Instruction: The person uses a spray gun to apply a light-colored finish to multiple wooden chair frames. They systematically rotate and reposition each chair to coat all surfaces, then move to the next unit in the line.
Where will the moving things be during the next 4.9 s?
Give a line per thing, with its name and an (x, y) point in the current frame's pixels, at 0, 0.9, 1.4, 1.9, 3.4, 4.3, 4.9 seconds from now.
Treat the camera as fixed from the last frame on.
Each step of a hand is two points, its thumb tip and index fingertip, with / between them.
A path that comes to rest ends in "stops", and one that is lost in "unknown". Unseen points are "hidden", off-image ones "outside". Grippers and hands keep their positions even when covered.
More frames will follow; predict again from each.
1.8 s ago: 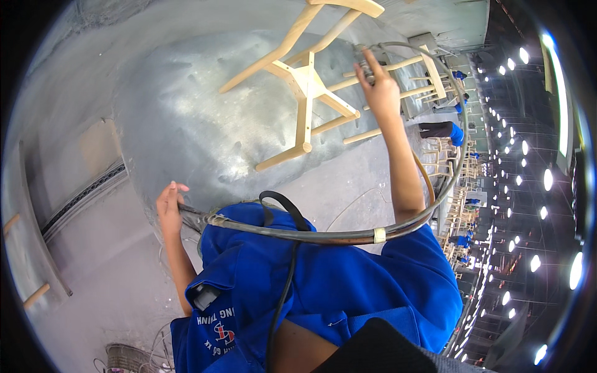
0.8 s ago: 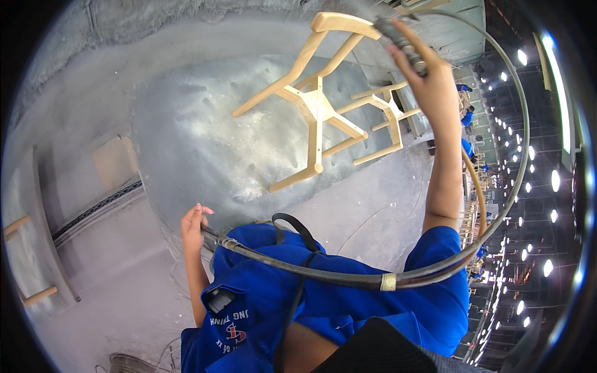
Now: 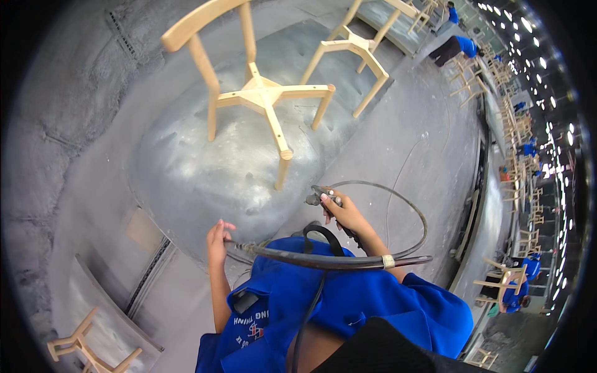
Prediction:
metal spray gun: (326, 197) (417, 196) (411, 126) (360, 52) (403, 116) (436, 134) (440, 111)
light wooden chair frame: (359, 45) (359, 45) (359, 45) (359, 45) (359, 45) (359, 45) (347, 43)
grey and brown spray hoses: (388, 262) (418, 223) (426, 156) (410, 100) (437, 146) (438, 145) (439, 116)
left hand: (221, 220)/(233, 229) (382, 168)/(376, 180) (361, 114)/(362, 127) (343, 94)/(346, 102) (360, 94)/(361, 104) (420, 30)/(412, 21) (394, 9)/(386, 1)
right hand: (323, 193)/(320, 188) (434, 194)/(416, 194) (419, 118)/(408, 125) (367, 44)/(355, 49) (400, 114)/(397, 118) (435, 133)/(432, 138) (440, 108)/(437, 116)

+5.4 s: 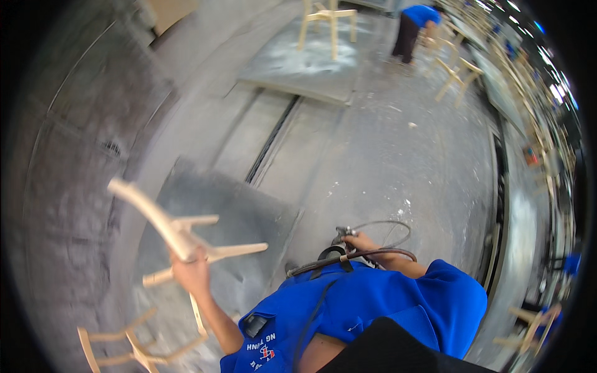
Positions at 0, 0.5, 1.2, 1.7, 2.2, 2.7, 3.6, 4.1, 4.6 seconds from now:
metal spray gun: (347, 234) (298, 241) (307, 195) (250, 176) (292, 207) (233, 246) (205, 254) (203, 229) (195, 224)
light wooden chair frame: (191, 250) (211, 226) (215, 237) (194, 251) (179, 240) (154, 233) (156, 233) (154, 222) (154, 221)
grey and brown spray hoses: (347, 257) (316, 268) (319, 252) (285, 247) (324, 266) (253, 273) (248, 305) (227, 296) (233, 286)
left hand: (198, 249)/(178, 240) (203, 306)/(187, 287) (187, 286)/(180, 278) (118, 268)/(123, 262) (182, 270)/(170, 279) (197, 281)/(196, 283) (176, 272)/(178, 275) (170, 271)/(173, 274) (171, 274)/(173, 277)
right hand: (341, 238)/(343, 243) (295, 239)/(302, 248) (311, 181)/(305, 201) (255, 157)/(245, 176) (292, 197)/(294, 215) (232, 239)/(240, 253) (202, 259)/(208, 259) (200, 236)/(202, 237) (192, 226)/(196, 231)

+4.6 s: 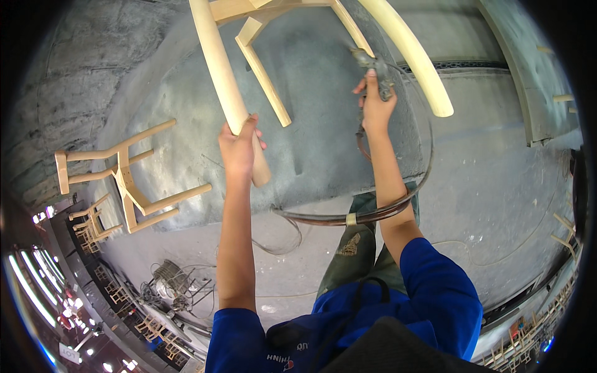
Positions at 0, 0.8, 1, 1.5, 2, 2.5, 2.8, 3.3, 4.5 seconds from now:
metal spray gun: (376, 71) (345, 176) (366, 178) (518, 291) (428, 287) hidden hidden hidden hidden
light wooden chair frame: (272, 6) (258, 2) (263, 11) (277, 28) (280, 41) (275, 48) (273, 47) (283, 48) (295, 65)
grey and brown spray hoses: (351, 219) (356, 329) (360, 349) outside outside (372, 362) (382, 366) (452, 320) hidden
left hand: (256, 115)/(253, 118) (267, 139)/(263, 142) (278, 163)/(272, 163) (296, 186)/(287, 184) (299, 190)/(291, 187) (298, 195)/(290, 191) (295, 192)/(286, 188) (297, 197)/(290, 196) (307, 208)/(297, 203)
right hand: (369, 70)/(363, 79) (337, 195)/(345, 176) (354, 204)/(355, 186) (481, 309)/(523, 254) (425, 302)/(424, 258) unknown

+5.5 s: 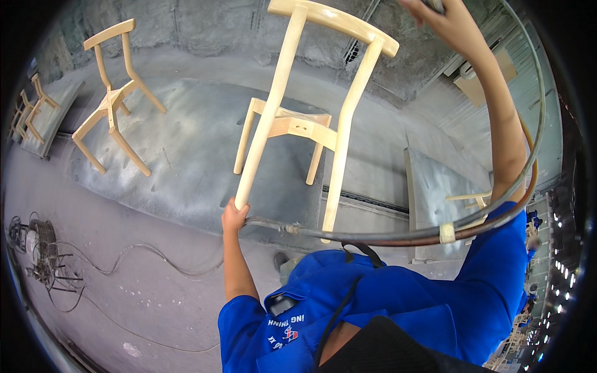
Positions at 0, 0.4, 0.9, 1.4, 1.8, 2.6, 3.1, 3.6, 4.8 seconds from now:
metal spray gun: (431, 5) (342, 32) (381, 251) (344, 334) (326, 324) (309, 290) (366, 239) (351, 170) (366, 188)
light wooden chair frame: (297, 125) (297, 126) (294, 130) (303, 147) (298, 170) (270, 146) (258, 143) stops
grey and brown spray hoses: (447, 233) (418, 232) (364, 299) (306, 333) (280, 334) (260, 330) (294, 318) (351, 254) (402, 260)
left hand: (248, 204)/(239, 202) (248, 204)/(240, 203) (250, 213)/(241, 214) (278, 174)/(250, 155) (287, 157)/(280, 158) (237, 160)/(230, 153) (252, 255)/(244, 262) (266, 259)/(256, 252) (325, 265)/(319, 256)
right hand: (398, 0)/outside (344, 50)/(326, 23) (388, 249)/(379, 240) (356, 335)/(341, 335) (341, 328)/(322, 323) (315, 292)/(320, 284) (379, 238)/(365, 236) (366, 163)/(354, 164) (376, 180)/(362, 186)

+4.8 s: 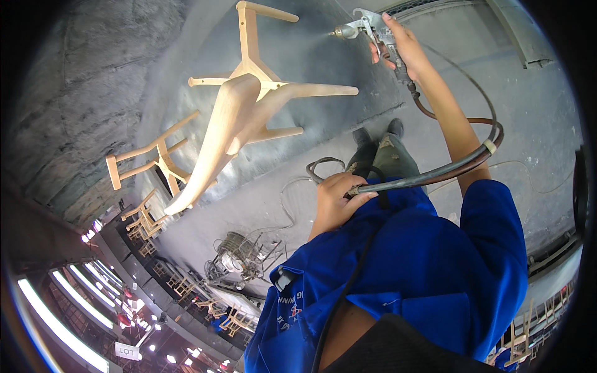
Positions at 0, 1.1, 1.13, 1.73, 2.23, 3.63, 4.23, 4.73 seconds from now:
metal spray gun: (378, 35) (416, 97) (419, 98) (418, 133) (371, 136) (304, 180) (342, 215) (341, 268)
grey and brown spray hoses: (489, 146) (499, 201) (503, 203) (467, 251) (390, 257) (328, 288) (341, 304) (345, 315)
left hand: (373, 194)/(363, 185) (397, 211)/(390, 198) (400, 213)/(393, 200) (386, 234)/(382, 222) (296, 247)/(290, 236) (276, 244)/(270, 234) (289, 252)/(287, 239) (308, 247)/(319, 249)
right hand: (379, 15)/(372, 37) (425, 82)/(413, 94) (430, 84)/(415, 95) (438, 127)/(413, 128) (362, 139)/(369, 125) (301, 188)/(306, 168) (336, 221)/(338, 215) (341, 282)/(337, 262)

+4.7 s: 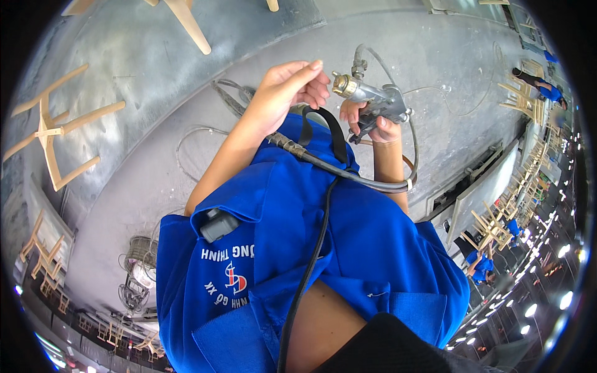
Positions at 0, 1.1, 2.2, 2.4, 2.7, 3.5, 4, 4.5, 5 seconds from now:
metal spray gun: (375, 100) (384, 109) (332, 103) (332, 103) (333, 94) (281, 76) (282, 71) (269, 53) (228, 6)
grey and brown spray hoses: (408, 186) (392, 210) (379, 187) (375, 191) (375, 189) (328, 173) (325, 170) (325, 175) (361, 195)
left hand: (317, 69)/(329, 80) (238, 126)/(240, 134) (212, 129)/(219, 135) (212, 126)/(218, 132) (209, 124)/(215, 131) (172, 137)/(179, 142) (181, 129)/(184, 137) (172, 122)/(178, 128) (192, 78)/(202, 83)
right hand: (383, 123)/(357, 104) (408, 108)/(376, 106) (348, 90)/(324, 102) (349, 91)/(325, 102) (350, 84)/(324, 95) (308, 65)/(272, 74) (307, 63)/(273, 71) (286, 44)/(264, 58) outside/(224, 14)

